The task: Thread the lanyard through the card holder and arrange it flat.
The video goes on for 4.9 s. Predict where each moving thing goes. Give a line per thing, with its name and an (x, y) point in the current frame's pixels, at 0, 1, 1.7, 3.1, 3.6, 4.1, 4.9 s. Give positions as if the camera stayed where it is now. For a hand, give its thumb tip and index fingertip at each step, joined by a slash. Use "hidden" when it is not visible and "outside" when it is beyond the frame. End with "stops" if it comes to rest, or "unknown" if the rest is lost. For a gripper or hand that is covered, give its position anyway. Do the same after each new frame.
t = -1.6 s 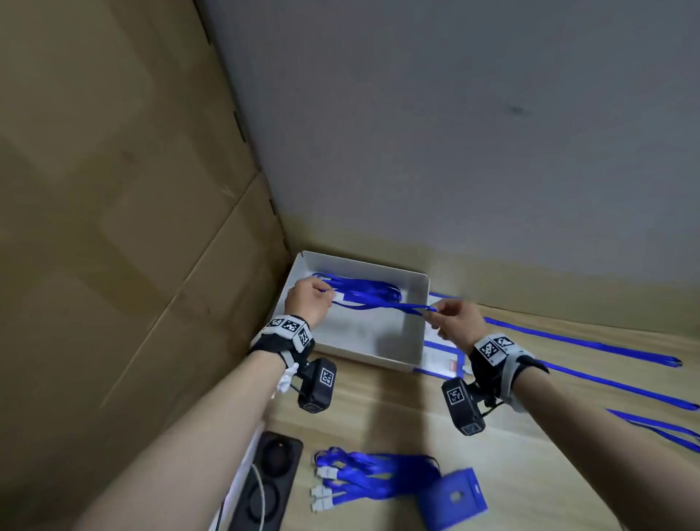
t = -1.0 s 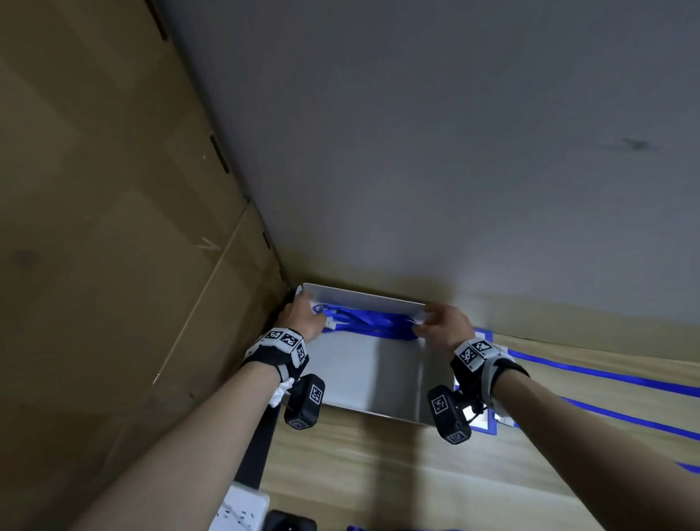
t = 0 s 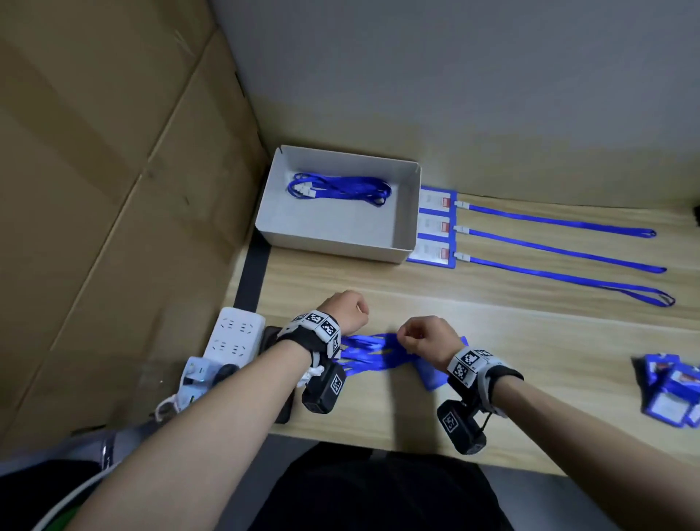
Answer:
blue lanyard with white clip: hidden (367, 316) (532, 295) (558, 349) (563, 355) (556, 357) (566, 352)
left hand: (362, 319)/(369, 320) (355, 323)/(350, 335) (440, 275)/(434, 293) (507, 287)/(511, 299) (492, 290)/(503, 301) (473, 297)/(482, 299) (459, 368)/(452, 345)
right hand: (406, 345)/(401, 348) (375, 322)/(377, 322) (558, 291)/(562, 311) (520, 292)/(517, 305) (510, 295)/(514, 313) (523, 305)/(525, 321) (499, 353)/(499, 360)

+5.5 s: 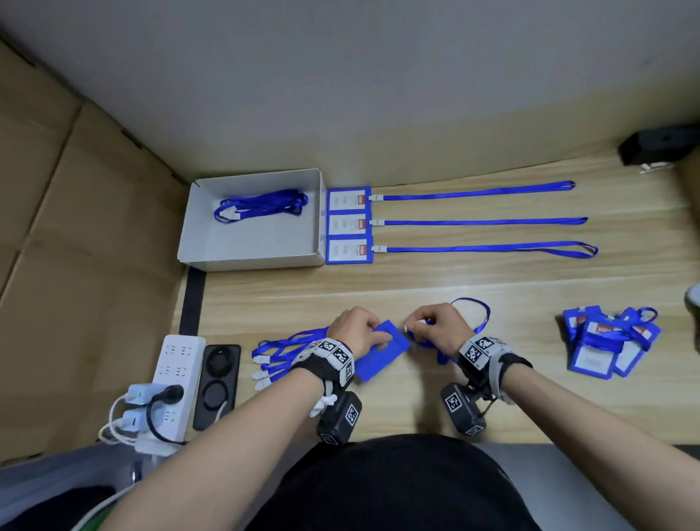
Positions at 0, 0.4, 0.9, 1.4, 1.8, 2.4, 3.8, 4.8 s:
blue lanyard with white clip: (465, 320) (445, 352) (446, 356) (439, 350) (434, 345) (432, 343) (419, 334) (451, 296)
plain blue card holder: (380, 350) (375, 338) (376, 340) (371, 333) (375, 328) (367, 325) (353, 313) (351, 279)
left hand: (389, 338)/(380, 344) (393, 325)/(377, 332) (395, 325)/(378, 335) (387, 321)/(377, 327) (385, 309)/(385, 314) (377, 312)/(381, 314) (359, 298)/(353, 296) (365, 312)/(364, 282)
right hand: (411, 328)/(409, 332) (409, 322)/(404, 325) (409, 324)/(405, 327) (405, 319)/(400, 323) (398, 313)/(397, 313) (393, 316)/(391, 317) (378, 306)/(377, 316) (421, 274)/(427, 285)

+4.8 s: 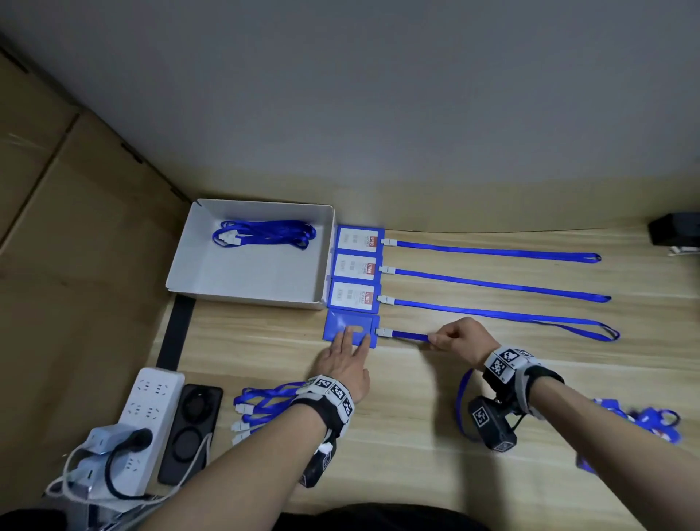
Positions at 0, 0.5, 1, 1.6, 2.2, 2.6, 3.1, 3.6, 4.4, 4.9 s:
blue lanyard with white clip: (459, 367) (493, 341) (498, 351) (491, 357) (489, 353) (486, 352) (480, 354) (474, 359) (476, 353) (471, 353)
right hand: (429, 336)/(434, 350) (524, 339)/(530, 355) (439, 339)/(434, 334) (380, 334)/(392, 339) (450, 338)/(446, 343) (454, 338)/(456, 344) (447, 351)/(449, 348) (448, 355)/(447, 356) (453, 341)/(443, 344) (454, 344)/(447, 350)

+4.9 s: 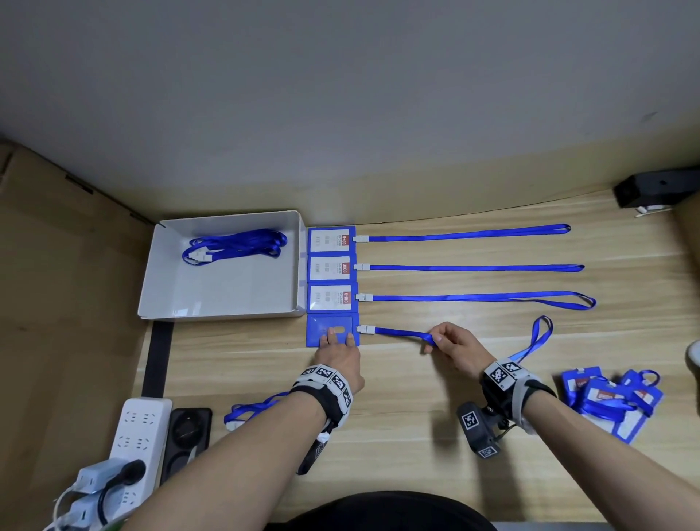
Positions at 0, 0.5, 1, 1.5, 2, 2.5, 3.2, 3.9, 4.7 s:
blue lanyard with white clip: (454, 342) (455, 350) (474, 326) (482, 330) (482, 329) (480, 329) (508, 332) (496, 328) (507, 364)
left hand: (348, 371)/(346, 331) (349, 371)/(345, 331) (351, 371)/(348, 332) (349, 369)/(347, 331) (346, 345)/(344, 328) (445, 369)/(450, 327) (451, 376)/(449, 331) (449, 370)/(450, 330) (487, 355)/(491, 324)
right hand: (436, 335)/(431, 341) (431, 330)/(441, 361) (460, 321)/(467, 337) (478, 329)/(482, 334) (483, 330)/(483, 335) (484, 330)/(485, 336) (542, 329)/(555, 349) (570, 318)/(583, 338) (610, 374)/(607, 362)

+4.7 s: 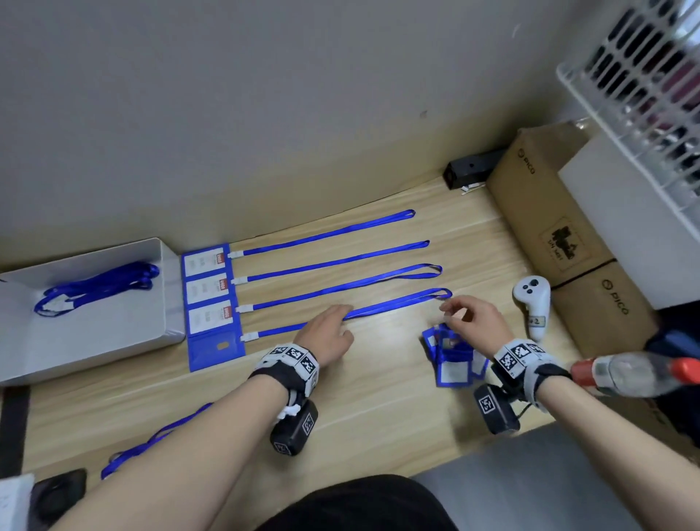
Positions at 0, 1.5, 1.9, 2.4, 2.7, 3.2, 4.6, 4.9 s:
blue card holder with white card: hidden (244, 352) (225, 333) (239, 324) (257, 387) (263, 451) (237, 403) (242, 403)
blue lanyard with white clip: hidden (218, 362) (201, 342) (225, 336) (272, 364) (321, 407) (299, 415) (297, 419)
left hand: (347, 330)/(351, 304) (187, 355)/(202, 354) (163, 338)/(163, 342) (199, 350)/(199, 336) (217, 409)/(224, 388) (229, 471)/(235, 456) (232, 379)/(226, 387) (235, 378)/(233, 376)
right hand: (448, 321)/(443, 312) (225, 355)/(218, 355) (202, 335)/(194, 344) (216, 322)/(221, 328) (270, 345)/(272, 341) (344, 405)/(343, 398) (236, 374)/(242, 392) (237, 374)/(245, 394)

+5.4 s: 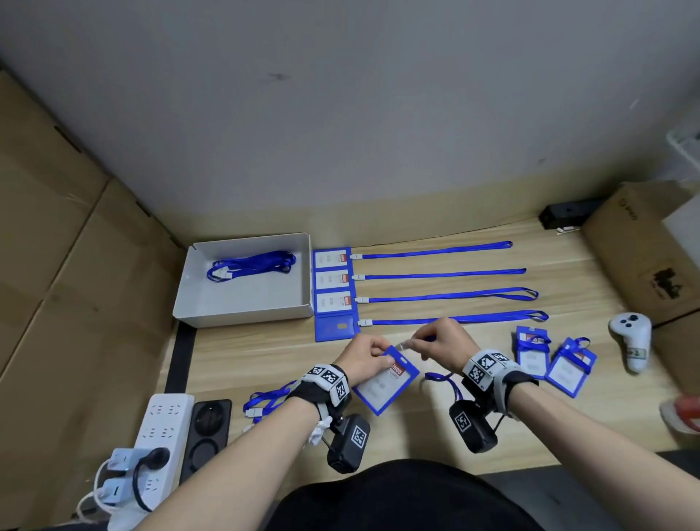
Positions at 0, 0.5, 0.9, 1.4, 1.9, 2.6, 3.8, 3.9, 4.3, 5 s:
blue lanyard with white clip: (443, 379) (451, 385) (424, 317) (402, 322) (429, 393) (433, 400) (424, 402) (425, 403) (422, 410) (420, 393)
left hand: (392, 358)/(395, 356) (418, 329)/(425, 340) (347, 311)/(351, 326) (311, 310)/(316, 323) (399, 385)/(398, 395) (422, 409)/(409, 392) (407, 410)/(398, 411) (405, 418)/(398, 419) (390, 428)/(390, 428) (398, 429)/(390, 426)
right hand: (405, 343)/(413, 354) (436, 331)/(432, 345) (412, 314)/(425, 326) (394, 312)/(402, 326) (442, 374)/(464, 390) (446, 409)/(447, 390) (446, 404)/(453, 410) (444, 406)/(451, 410) (443, 404)/(447, 399) (432, 370)/(440, 369)

